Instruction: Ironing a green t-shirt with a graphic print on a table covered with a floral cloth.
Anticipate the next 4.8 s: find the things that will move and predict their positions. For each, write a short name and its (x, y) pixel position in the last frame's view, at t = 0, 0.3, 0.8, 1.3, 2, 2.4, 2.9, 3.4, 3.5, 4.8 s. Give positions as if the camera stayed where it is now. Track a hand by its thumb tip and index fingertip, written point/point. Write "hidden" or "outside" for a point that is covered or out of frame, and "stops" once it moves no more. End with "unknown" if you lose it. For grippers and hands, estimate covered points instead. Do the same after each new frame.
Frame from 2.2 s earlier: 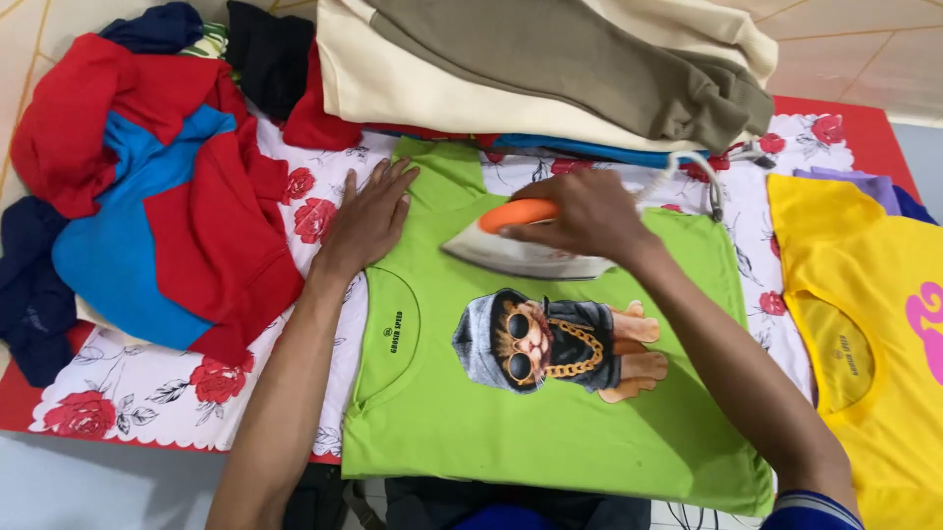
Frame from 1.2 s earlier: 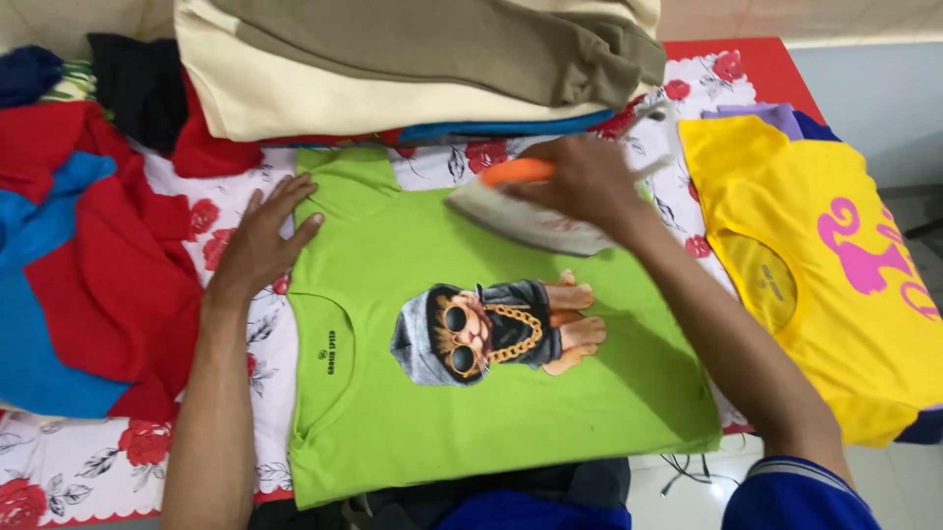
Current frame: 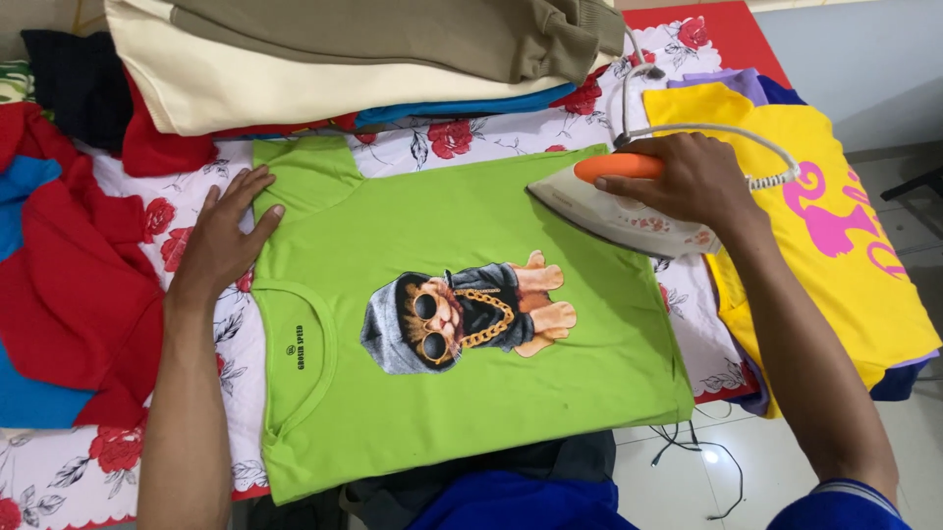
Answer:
white iron with orange handle: (626, 203) (594, 265) (517, 256) (464, 235) (384, 253) (338, 242) (326, 239) (448, 195) (491, 186) (622, 178)
left hand: (280, 209)/(273, 174) (275, 207)/(274, 176) (291, 215)/(273, 177) (280, 206)/(264, 172) (263, 197)/(263, 170) (234, 190)/(244, 160) (223, 184)/(238, 156) (271, 213)/(283, 185) stops
right hand: (600, 182)/(620, 164) (594, 266)/(587, 235) (513, 271)/(496, 236) (444, 233)/(446, 209) (357, 265)/(363, 233) (302, 242)/(312, 214) (288, 238)/(300, 212) (416, 191)/(424, 165) (463, 180)/(471, 150) (598, 155)/(616, 135)

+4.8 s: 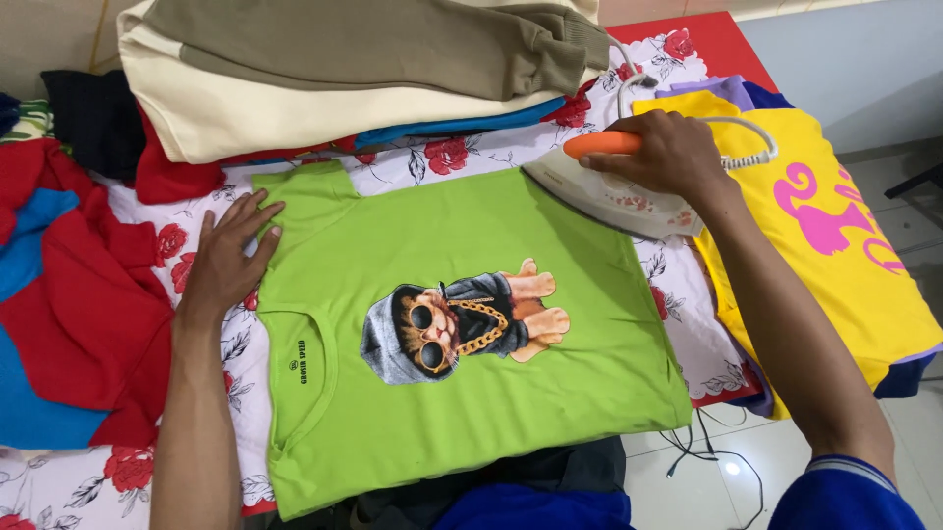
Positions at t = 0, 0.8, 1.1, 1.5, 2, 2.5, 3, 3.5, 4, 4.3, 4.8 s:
white iron with orange handle: (613, 185) (530, 227) (474, 221) (432, 259) (390, 250) (345, 256) (331, 268) (492, 203) (612, 235) (628, 258) (632, 323)
left hand: (278, 228)/(287, 205) (273, 229)/(283, 201) (274, 230)/(282, 203) (271, 230)/(280, 204) (275, 233)/(273, 199) (271, 233)/(261, 197) (259, 221)/(264, 199) (263, 230)/(263, 205) stops
right hand: (588, 164)/(605, 144) (511, 225)/(511, 198) (442, 217)/(463, 195) (411, 265)/(412, 238) (365, 256)/(371, 232) (308, 255)/(323, 226) (290, 273)/(306, 244) (453, 190)/(471, 167) (598, 228)/(633, 219) (622, 255)/(634, 231) (648, 349)/(623, 307)

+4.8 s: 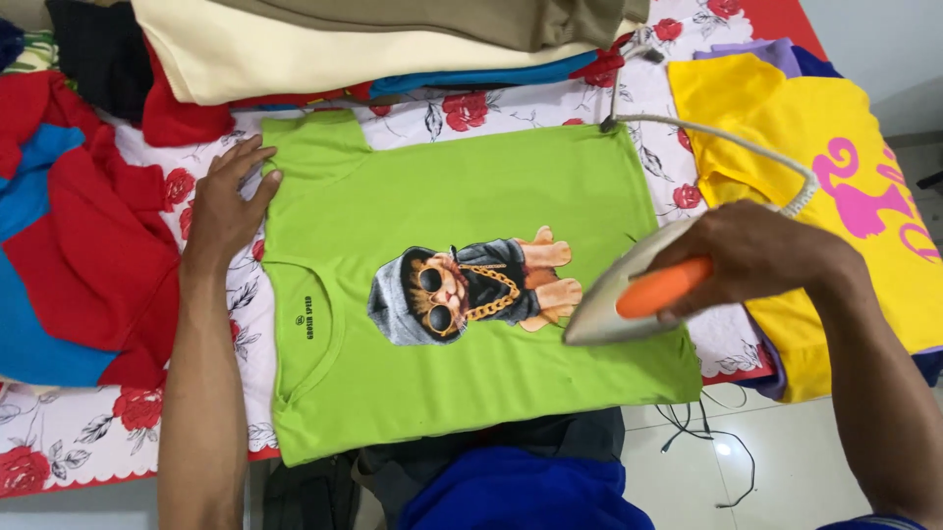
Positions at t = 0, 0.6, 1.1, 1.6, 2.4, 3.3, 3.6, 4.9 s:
white iron with orange handle: (648, 291) (654, 169) (639, 183) (687, 171) (616, 277) (627, 334) (637, 341) (651, 230)
green t-shirt with cat print: (471, 289) (471, 289) (471, 289) (475, 291) (466, 256) (475, 261) stops
left hand: (278, 174)/(274, 147) (274, 174)/(274, 150) (286, 174)/(283, 142) (450, 156)/(452, 159) (483, 115)/(480, 110) (574, 187)/(590, 159) (600, 186)/(603, 139) (639, 422)/(637, 362)
right hand: (663, 318)/(640, 275) (629, 138)/(654, 126) (615, 155)/(632, 136) (681, 144)/(698, 142) (603, 285)/(600, 254) (628, 368)/(615, 331) (633, 385)/(627, 345) (622, 186)/(666, 196)

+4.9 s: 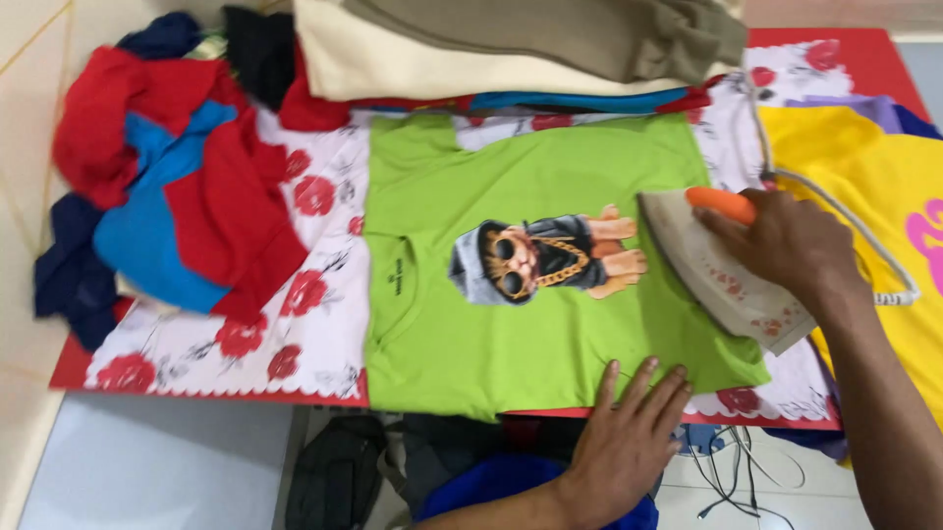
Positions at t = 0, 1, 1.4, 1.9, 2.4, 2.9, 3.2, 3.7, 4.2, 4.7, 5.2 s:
white iron with orange handle: (722, 258) (724, 264) (719, 242) (711, 171) (704, 210) (568, 322) (605, 365) (631, 347) (696, 303) (699, 297) (714, 276)
left hand: (685, 444)/(691, 383) (482, 423)/(464, 365) (410, 400)/(409, 387) (306, 360)/(297, 335) (319, 312)/(296, 286) (375, 365)/(353, 341) (370, 367)/(355, 347) stops
right hand: (697, 211)/(742, 227) (699, 216)/(745, 227) (692, 194)/(736, 201) (680, 126)/(707, 144) (680, 188)/(696, 194) (563, 325)/(566, 286) (610, 404)/(589, 358) (637, 366)/(629, 322) (678, 298)/(702, 279) (674, 277)/(691, 256) (685, 250)/(710, 232)

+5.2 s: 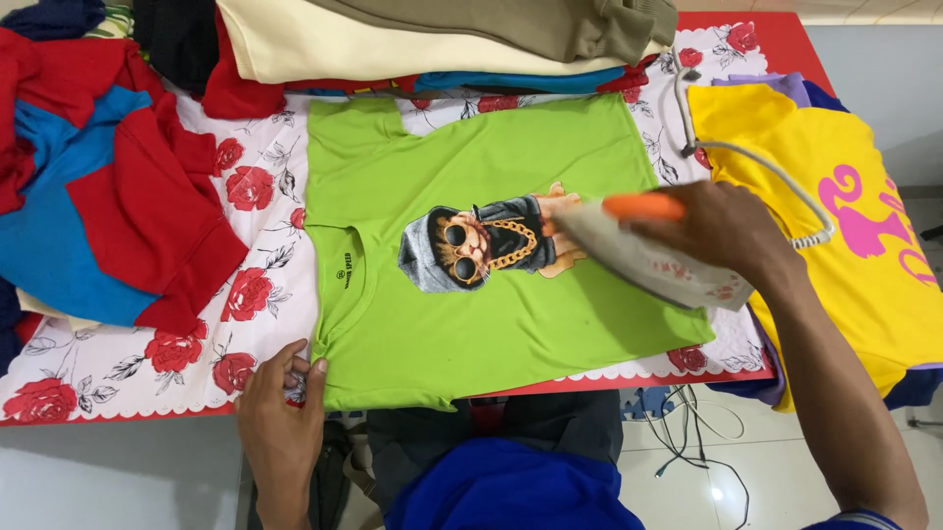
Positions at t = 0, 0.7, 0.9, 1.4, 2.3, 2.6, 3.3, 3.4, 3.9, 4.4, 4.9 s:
white iron with orange handle: (651, 247) (523, 169) (448, 172) (481, 163) (463, 146) (390, 162) (396, 156) (426, 150) (491, 207) (469, 234) (416, 237)
left hand: (322, 366)/(306, 348) (322, 366)/(309, 348) (309, 362)/(304, 346) (331, 171)/(315, 157) (319, 129)/(303, 112) (311, 134)/(303, 114) stops
right hand: (624, 224)/(645, 206) (496, 161)/(511, 138) (421, 176)/(454, 160) (453, 162)/(471, 145) (431, 138)/(452, 117) (357, 160)/(376, 135) (357, 152)/(378, 128) (390, 146)/(408, 126) (465, 208)/(480, 187) (452, 242)/(461, 219) (393, 248)/(409, 224)

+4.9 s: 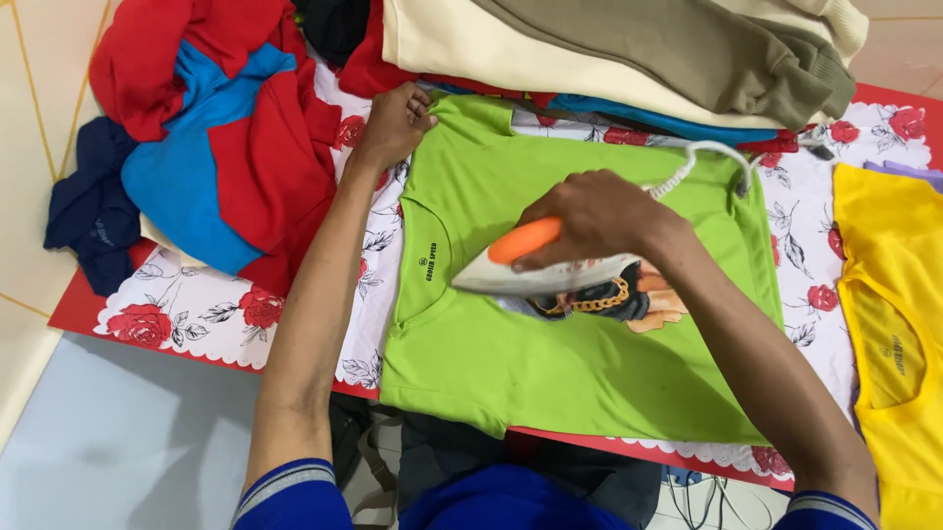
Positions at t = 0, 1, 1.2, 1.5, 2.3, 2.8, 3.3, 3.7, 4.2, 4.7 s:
white iron with orange handle: (536, 261) (741, 227) (759, 226) (666, 215) (761, 234) (787, 338) (768, 377) (761, 366) (686, 363) (625, 359)
left hand: (439, 119)/(431, 106) (436, 118)/(430, 102) (435, 118)/(430, 101) (435, 121)/(432, 103) (437, 115)/(433, 101) (439, 116)/(434, 104) (579, 450)/(601, 409) (543, 487)/(570, 447) (534, 468)/(540, 438) (493, 457)/(495, 426)
right hand: (515, 268)/(529, 244) (717, 187)/(753, 190) (737, 180)/(772, 190) (633, 194)/(655, 187) (740, 209)/(753, 185) (777, 336)/(761, 300) (770, 408)/(732, 351) (745, 356)/(755, 323) (665, 356)/(665, 317) (599, 352)/(626, 317)

